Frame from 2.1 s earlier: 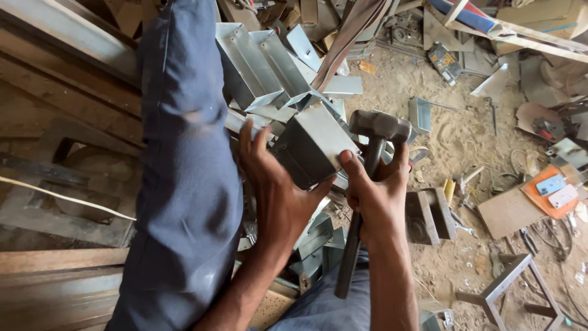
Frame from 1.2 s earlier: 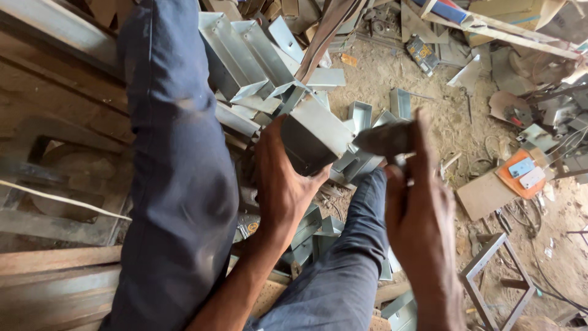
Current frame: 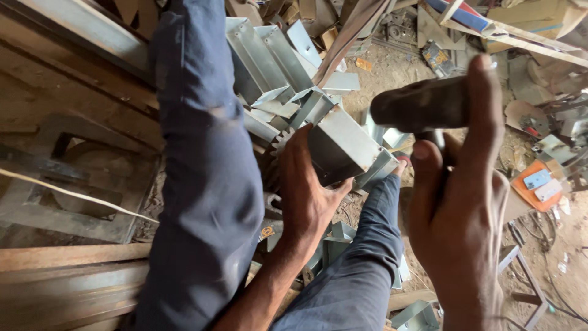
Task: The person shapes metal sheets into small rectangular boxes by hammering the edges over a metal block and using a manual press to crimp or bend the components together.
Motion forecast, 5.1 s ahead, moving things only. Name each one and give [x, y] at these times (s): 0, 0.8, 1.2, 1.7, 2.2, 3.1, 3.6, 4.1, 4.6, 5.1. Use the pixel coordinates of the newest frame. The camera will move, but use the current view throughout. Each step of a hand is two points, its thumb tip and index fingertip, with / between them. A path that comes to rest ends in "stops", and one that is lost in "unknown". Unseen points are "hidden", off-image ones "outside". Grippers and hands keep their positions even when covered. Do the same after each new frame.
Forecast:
rectangular sheet metal box: [341, 147] [337, 152] [337, 147] [333, 146] [333, 145] [335, 146] [326, 143] [339, 151] [299, 158] [310, 174]
steel hammer with dark handle: [428, 115] [375, 115] [392, 139] [401, 151] [471, 139] [409, 151] [383, 159] [415, 197] [396, 198] [414, 169]
left hand: [351, 180]/[307, 125] [351, 181]/[307, 125] [348, 178]/[304, 123] [346, 172]/[304, 122] [345, 174]/[306, 123] [347, 174]/[307, 126] [341, 177]/[303, 126] [333, 190]/[312, 130] [306, 188]/[320, 134] [333, 197]/[325, 170]
right hand: [415, 142]/[462, 86] [369, 142]/[391, 83] [393, 160]/[422, 107] [405, 176]/[429, 119] [465, 181]/[527, 128] [416, 174]/[449, 131] [394, 182]/[422, 123] [456, 209]/[445, 165] [436, 204]/[426, 165] [419, 185]/[464, 149]

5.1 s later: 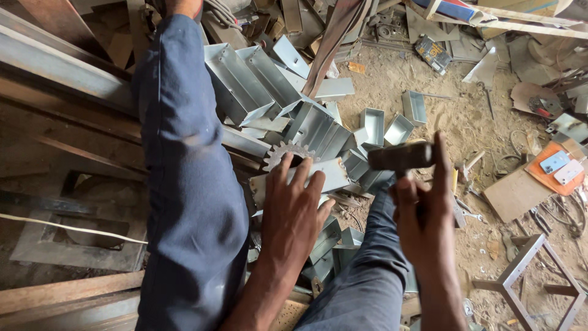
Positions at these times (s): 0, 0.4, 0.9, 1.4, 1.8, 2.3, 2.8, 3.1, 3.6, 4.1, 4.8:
rectangular sheet metal box: [303, 181] [313, 174] [306, 159] [319, 155] [311, 147] [313, 146] [314, 145] [314, 146] [313, 145] [316, 144] [303, 153]
steel hammer with dark handle: [401, 164] [398, 130] [388, 184] [400, 203] [451, 146] [403, 153] [398, 128] [390, 134] [400, 87] [365, 69] [463, 134]
left hand: [329, 201]/[317, 175] [321, 189]/[316, 168] [328, 178]/[283, 148] [341, 185]/[272, 136] [332, 173]/[273, 133] [332, 173]/[275, 131] [333, 174]/[277, 130] [334, 174]/[277, 130] [334, 171]/[277, 130] [333, 174]/[281, 130] [337, 175]/[277, 138]
right hand: [408, 179]/[448, 138] [388, 162]/[407, 143] [387, 197]/[424, 166] [399, 219]/[442, 187] [436, 180]/[513, 138] [407, 179]/[460, 124] [408, 152]/[440, 91] [390, 156]/[417, 108] [392, 123]/[424, 62] [368, 96]/[395, 39] [451, 138]/[449, 134]

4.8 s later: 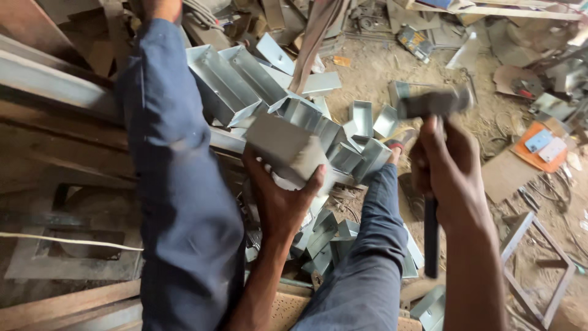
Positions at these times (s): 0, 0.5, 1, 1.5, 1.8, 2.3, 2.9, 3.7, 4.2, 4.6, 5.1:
rectangular sheet metal box: [286, 150] [324, 179] [340, 202] [329, 186] [295, 162] [295, 148] [283, 149] [293, 135] [304, 139] [302, 141] [308, 139]
steel hammer with dark handle: [435, 120] [411, 181] [409, 199] [398, 202] [388, 194] [373, 171] [377, 180] [362, 103] [363, 117] [344, 128] [376, 117]
left hand: [320, 168]/[259, 137] [280, 166]/[318, 158] [281, 170]/[355, 163] [309, 175]/[327, 154] [308, 158]/[264, 129] [290, 162]/[275, 137] [260, 163]/[260, 153] [314, 174]/[261, 142] [312, 171]/[277, 140] stops
right hand: [425, 124]/[423, 120] [417, 185]/[397, 187] [418, 202]/[393, 203] [406, 203]/[384, 210] [387, 202]/[372, 209] [378, 188]/[372, 185] [344, 191]/[355, 180] [318, 114]/[344, 104] [368, 127]/[364, 136] [353, 144]/[359, 144] [364, 134]/[373, 140]

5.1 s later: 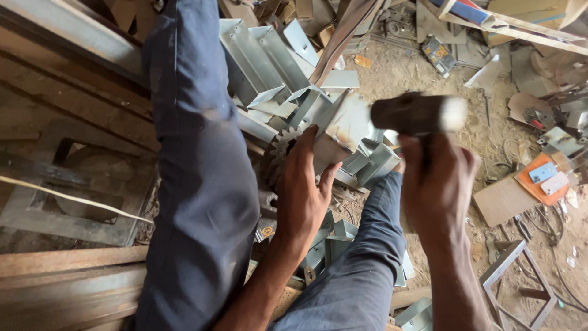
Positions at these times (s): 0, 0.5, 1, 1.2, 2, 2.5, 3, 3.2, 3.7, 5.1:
rectangular sheet metal box: [340, 131] [333, 139] [337, 130] [332, 128] [312, 147] [316, 148] [315, 146] [317, 150] [321, 149] [316, 144]
steel hammer with dark handle: [419, 120] [364, 123] [377, 72] [394, 81] [451, 110] [390, 105] [382, 115] [361, 126] [359, 114] [364, 229]
left hand: [337, 163]/[312, 127] [339, 162]/[314, 127] [331, 161]/[306, 127] [331, 160]/[304, 123] [318, 164]/[315, 141] [314, 163]/[312, 143] [313, 161]/[314, 141] [310, 164]/[313, 139] [316, 167]/[315, 143] [356, 127]/[340, 103]
right hand: [404, 134]/[410, 143] [367, 138]/[376, 135] [384, 76]/[391, 89] [395, 93]/[395, 108] [431, 136]/[412, 141] [386, 127]/[379, 129] [375, 130]/[370, 136] [365, 139]/[365, 150] [362, 126]/[360, 134] [375, 224]/[361, 224]

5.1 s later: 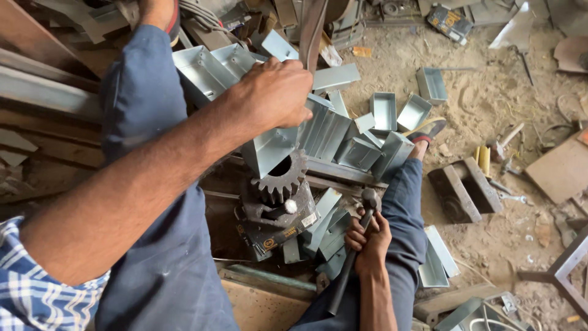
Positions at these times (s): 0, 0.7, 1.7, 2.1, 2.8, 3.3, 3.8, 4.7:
rectangular sheet metal box: [272, 145] [267, 150] [267, 152] [261, 154] [270, 131] [261, 128] [244, 137] [247, 134]
steel hammer with dark handle: [366, 219] [299, 152] [283, 147] [275, 153] [285, 160] [353, 186] [365, 202] [346, 199]
left hand: [306, 119]/[286, 101] [308, 108]/[292, 92] [314, 106]/[302, 80] [305, 99]/[296, 89] [315, 102]/[294, 84] [286, 123]/[273, 95] [263, 120]/[255, 134] [267, 120]/[261, 137]
right hand: [376, 212]/[361, 214] [303, 171]/[310, 156] [277, 149]/[293, 158] [273, 166]/[288, 166] [282, 179]/[296, 177] [337, 189]/[340, 206] [352, 199]/[358, 211] [345, 190]/[341, 203]

